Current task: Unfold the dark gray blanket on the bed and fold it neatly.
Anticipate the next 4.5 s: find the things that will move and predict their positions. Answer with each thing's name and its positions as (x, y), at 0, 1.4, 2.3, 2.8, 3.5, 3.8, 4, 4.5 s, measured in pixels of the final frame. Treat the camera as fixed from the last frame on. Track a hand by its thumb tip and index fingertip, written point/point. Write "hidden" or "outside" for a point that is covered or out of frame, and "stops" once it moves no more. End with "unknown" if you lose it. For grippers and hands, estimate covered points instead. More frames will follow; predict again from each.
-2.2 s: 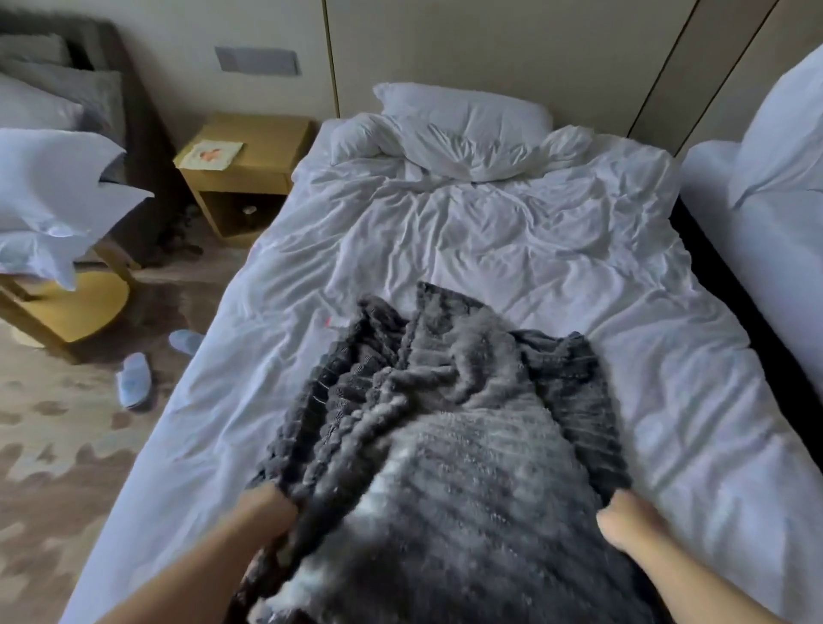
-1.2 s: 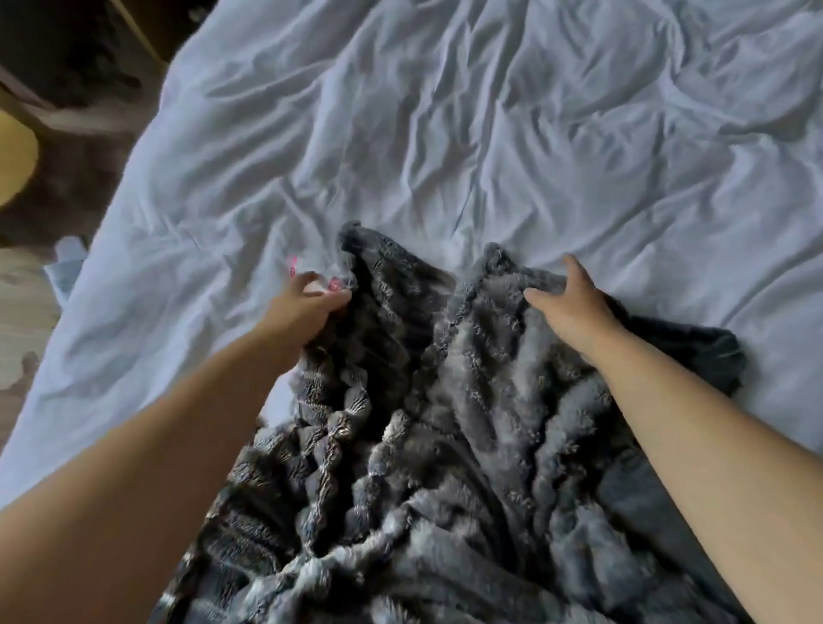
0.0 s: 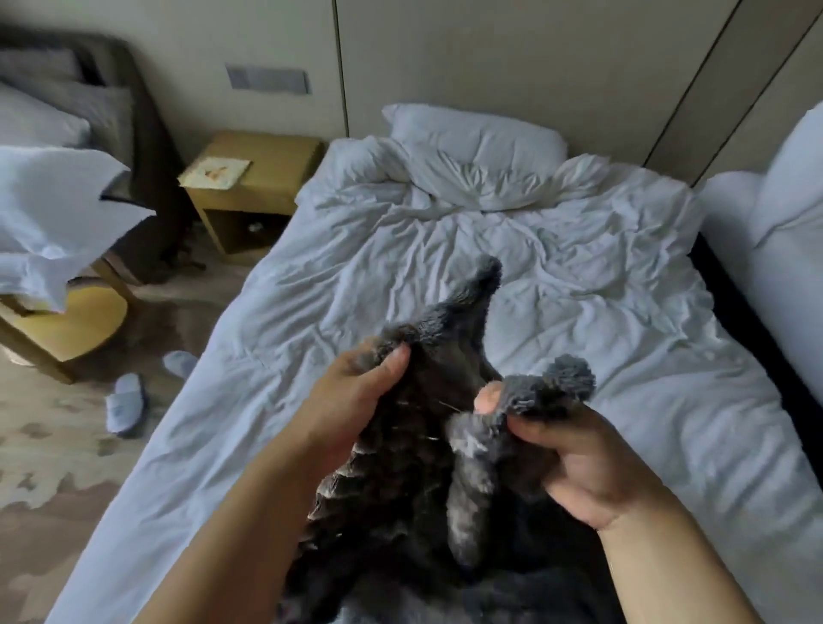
dark gray ribbed blanket: (444, 502) outside (378, 615) (307, 317) (162, 438) (157, 484) (169, 393) (286, 349)
left hand: (415, 349)/(428, 361) (319, 343)/(357, 356) (285, 210)/(345, 186) outside unknown

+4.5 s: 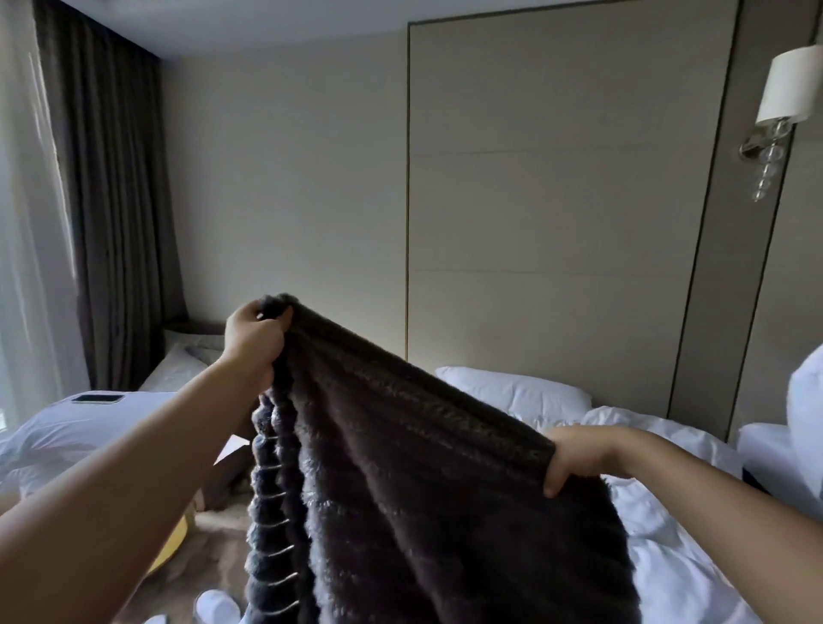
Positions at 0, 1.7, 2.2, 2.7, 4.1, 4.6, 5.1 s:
dark gray ribbed blanket: (424, 502) outside outside outside (528, 549) (529, 585) outside
left hand: (294, 309)/(295, 305) (403, 516)/(393, 531) outside outside (409, 587)/(411, 588) outside outside
right hand: (547, 495)/(532, 484) outside outside outside outside outside outside

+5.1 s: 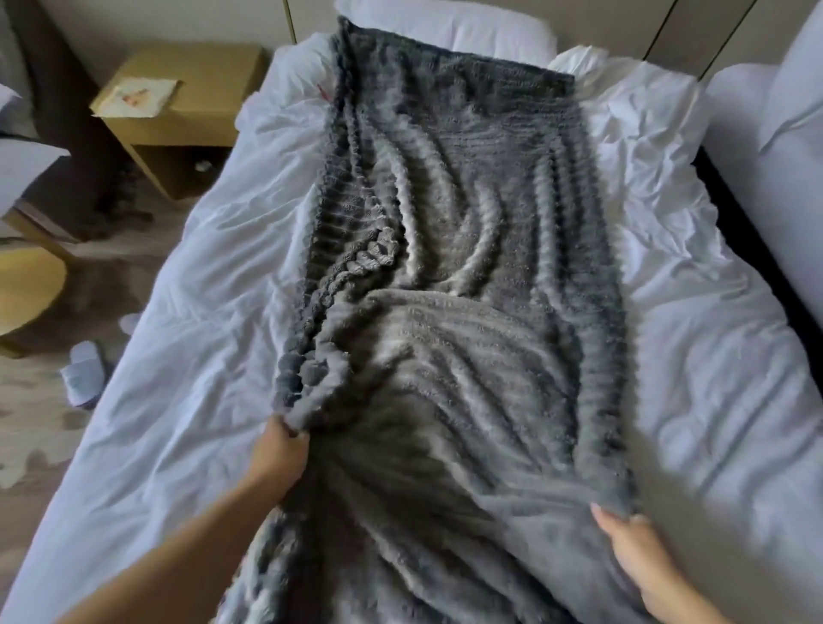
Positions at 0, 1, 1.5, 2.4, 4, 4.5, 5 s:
dark gray ribbed blanket: (457, 347) (440, 430) (460, 372) (497, 355) hidden hidden hidden
left hand: (301, 435)/(293, 429) (274, 568)/(253, 586) (303, 476)/(260, 484) (272, 481)/(274, 485) unknown
right hand: (585, 472)/(589, 488) outside (598, 467)/(626, 476) (751, 454)/(743, 454) unknown

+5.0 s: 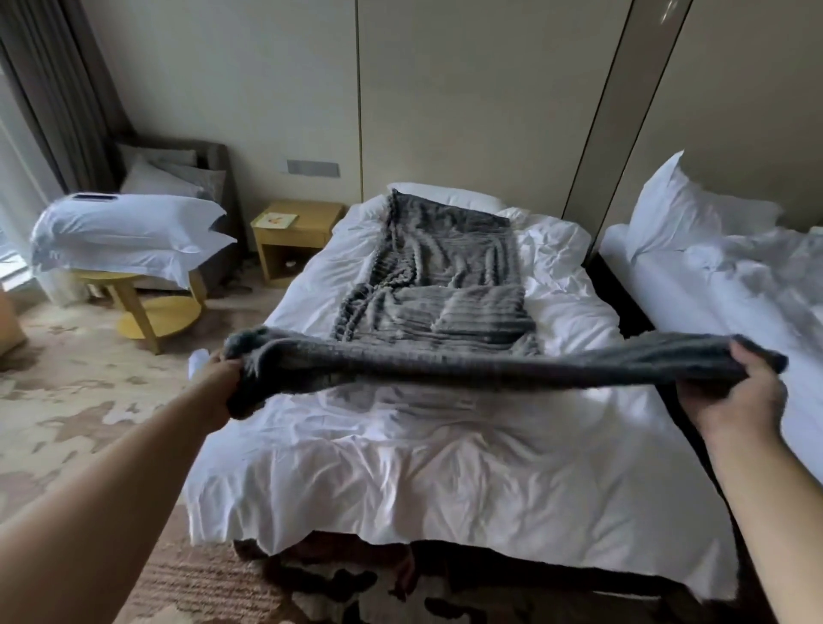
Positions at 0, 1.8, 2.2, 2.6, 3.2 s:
dark gray ribbed blanket: (450, 328) (440, 334) (440, 352) (395, 363) (435, 349)
left hand: (243, 364)/(245, 357) (308, 352)/(302, 353) (316, 421)/(296, 428) (303, 439)/(305, 450) (384, 393)/(383, 387)
right hand: (710, 343)/(728, 338) (584, 361)/(575, 361) (470, 384)/(473, 382) (386, 392)/(389, 382) (432, 390)/(433, 378)

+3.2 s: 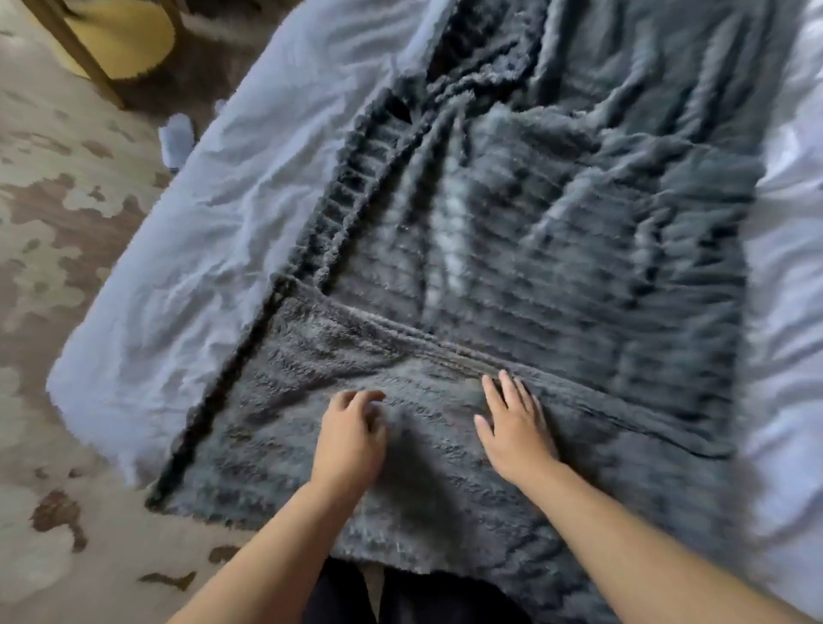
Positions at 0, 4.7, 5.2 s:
dark gray ribbed blanket: (514, 322) (542, 330) (562, 302)
left hand: (375, 413)/(380, 388) (312, 444)/(313, 464) unknown
right hand: (477, 406)/(487, 368) (685, 601)/(633, 601) outside

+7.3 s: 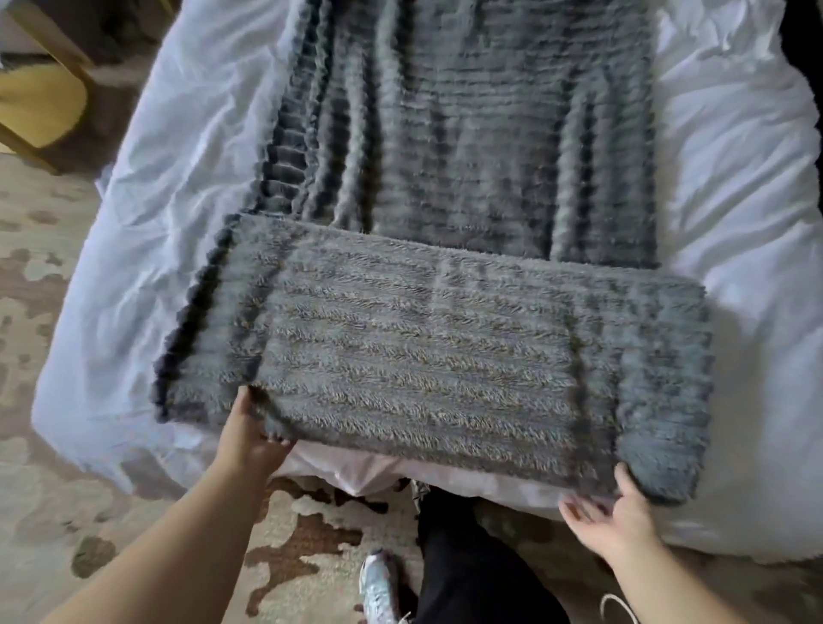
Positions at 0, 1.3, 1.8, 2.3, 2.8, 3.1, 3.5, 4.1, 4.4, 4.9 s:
dark gray ribbed blanket: (450, 270) (396, 601) (408, 508) (453, 295) (464, 271) (458, 307) (413, 490) (443, 439) (462, 271) (452, 255)
left hand: (261, 376)/(287, 387) outside (67, 517)/(90, 497) (279, 373)/(282, 399) (270, 316)/(279, 310) (230, 371)/(236, 360) (173, 579)/(178, 567) (151, 363)/(169, 345) (357, 293)/(336, 266) (329, 211)/(321, 188)
right hand: (605, 452)/(581, 471) outside outside/(813, 623) (602, 423)/(586, 444) (671, 391)/(644, 375) (724, 425)/(698, 399) outside outside/(803, 456) (566, 336)/(593, 317) (446, 216)/(464, 210)

